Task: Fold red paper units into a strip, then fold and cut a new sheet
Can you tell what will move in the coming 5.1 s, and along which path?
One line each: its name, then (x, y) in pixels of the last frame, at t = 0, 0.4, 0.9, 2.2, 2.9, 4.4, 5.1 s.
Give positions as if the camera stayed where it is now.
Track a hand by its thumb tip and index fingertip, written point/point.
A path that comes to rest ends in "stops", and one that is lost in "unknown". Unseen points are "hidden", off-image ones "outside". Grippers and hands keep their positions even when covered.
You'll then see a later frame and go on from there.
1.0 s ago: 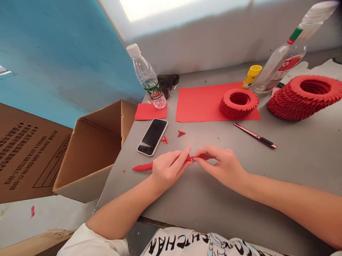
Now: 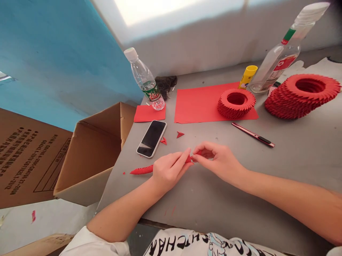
red folded paper strip: (161, 166) (161, 164) (159, 166) (143, 167) stops
small red paper unit: (180, 134) (180, 134) (180, 134) (173, 152) (171, 157) (175, 152) hidden
left hand: (188, 162)/(191, 151) (186, 159)/(190, 149) (189, 160)/(193, 151) (170, 159)/(169, 150) (170, 162)/(170, 152) (173, 158)/(172, 148) (173, 158)/(175, 149)
right hand: (198, 157)/(194, 157) (194, 155)/(192, 147) (195, 154)/(196, 162) (177, 152)/(174, 149) (176, 157)/(178, 155) (177, 149)/(176, 150) (178, 150)/(180, 154)

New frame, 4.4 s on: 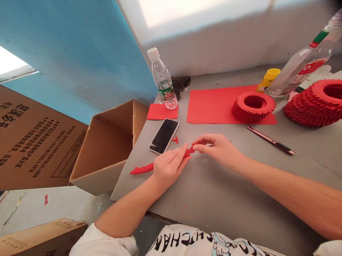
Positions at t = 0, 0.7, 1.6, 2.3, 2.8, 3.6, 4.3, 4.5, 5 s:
small red paper unit: (176, 140) (176, 140) (172, 147) (183, 146) (193, 146) (188, 152) (187, 151) (190, 151) hidden
left hand: (186, 157)/(188, 146) (186, 156)/(190, 148) (193, 165)/(195, 155) (185, 156)/(188, 147) (183, 156)/(186, 146) (183, 157)/(185, 148) (184, 156)/(187, 146) (184, 156)/(188, 147) (187, 157)/(191, 148)
right hand: (194, 148)/(191, 149) (193, 148)/(193, 153) (174, 144)/(172, 147) (193, 152)/(194, 150) (199, 146)/(194, 148) (193, 153)/(189, 152) (190, 152)/(188, 150) (193, 148)/(193, 153) (191, 153)/(191, 157)

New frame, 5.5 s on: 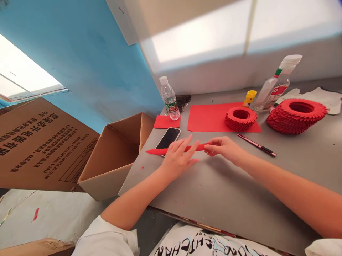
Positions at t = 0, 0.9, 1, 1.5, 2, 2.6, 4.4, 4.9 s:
red folded paper strip: (179, 149) (215, 133) (214, 133) (215, 134) (215, 134) (215, 134) (211, 134) (211, 132)
left hand: (198, 159)/(197, 143) (176, 141)/(164, 128) (172, 143)/(164, 131) (164, 158)/(162, 147) (162, 148)/(153, 137) (159, 147)/(153, 136) outside unknown
right hand: (206, 147)/(205, 151) (236, 138)/(235, 134) (236, 138)/(234, 134) (235, 139)/(234, 134) (235, 140)/(233, 134) (235, 140)/(234, 134) (225, 141)/(222, 133) (224, 138)/(223, 133)

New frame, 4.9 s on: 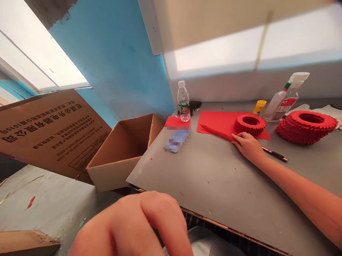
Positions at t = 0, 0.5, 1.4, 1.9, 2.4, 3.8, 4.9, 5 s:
red folded paper strip: (220, 134) (224, 139) (236, 154) (249, 115) (248, 109) (243, 111) (239, 111) (239, 112)
right hand: (233, 141)/(232, 136) (244, 150)/(240, 145) (249, 165)/(252, 162) (279, 114)/(276, 112) (236, 118)/(235, 123) (234, 120)/(233, 125) (232, 124)/(229, 126) (232, 127)/(228, 126)

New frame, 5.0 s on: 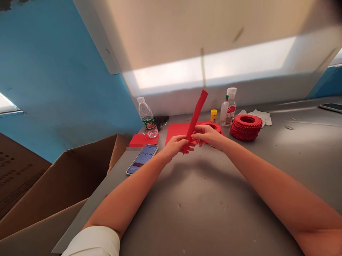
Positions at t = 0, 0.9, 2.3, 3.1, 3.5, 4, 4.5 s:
red folded paper strip: (194, 122) (191, 122) (188, 122) (183, 125) (183, 125) (187, 128) (187, 128)
left hand: (191, 140)/(195, 140) (190, 142)/(194, 141) (191, 136)/(193, 144) (182, 129)/(186, 128) (185, 131)/(187, 131) (187, 134)/(189, 134) (188, 135)/(190, 134)
right hand: (192, 137)/(189, 137) (191, 138)/(187, 136) (192, 135)/(192, 140) (189, 135)/(184, 137) (189, 135)/(185, 139) (190, 131)/(187, 130) (189, 133)/(187, 132)

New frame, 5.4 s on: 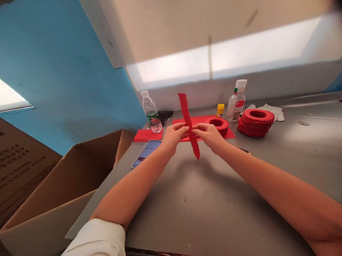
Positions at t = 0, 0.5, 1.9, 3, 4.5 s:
red folded paper strip: (189, 126) (189, 128) (192, 131) (191, 128) (191, 133)
right hand: (192, 131)/(190, 131) (192, 132)/(189, 132) (192, 129)/(192, 130) (194, 124)/(193, 123) (191, 126)/(191, 126)

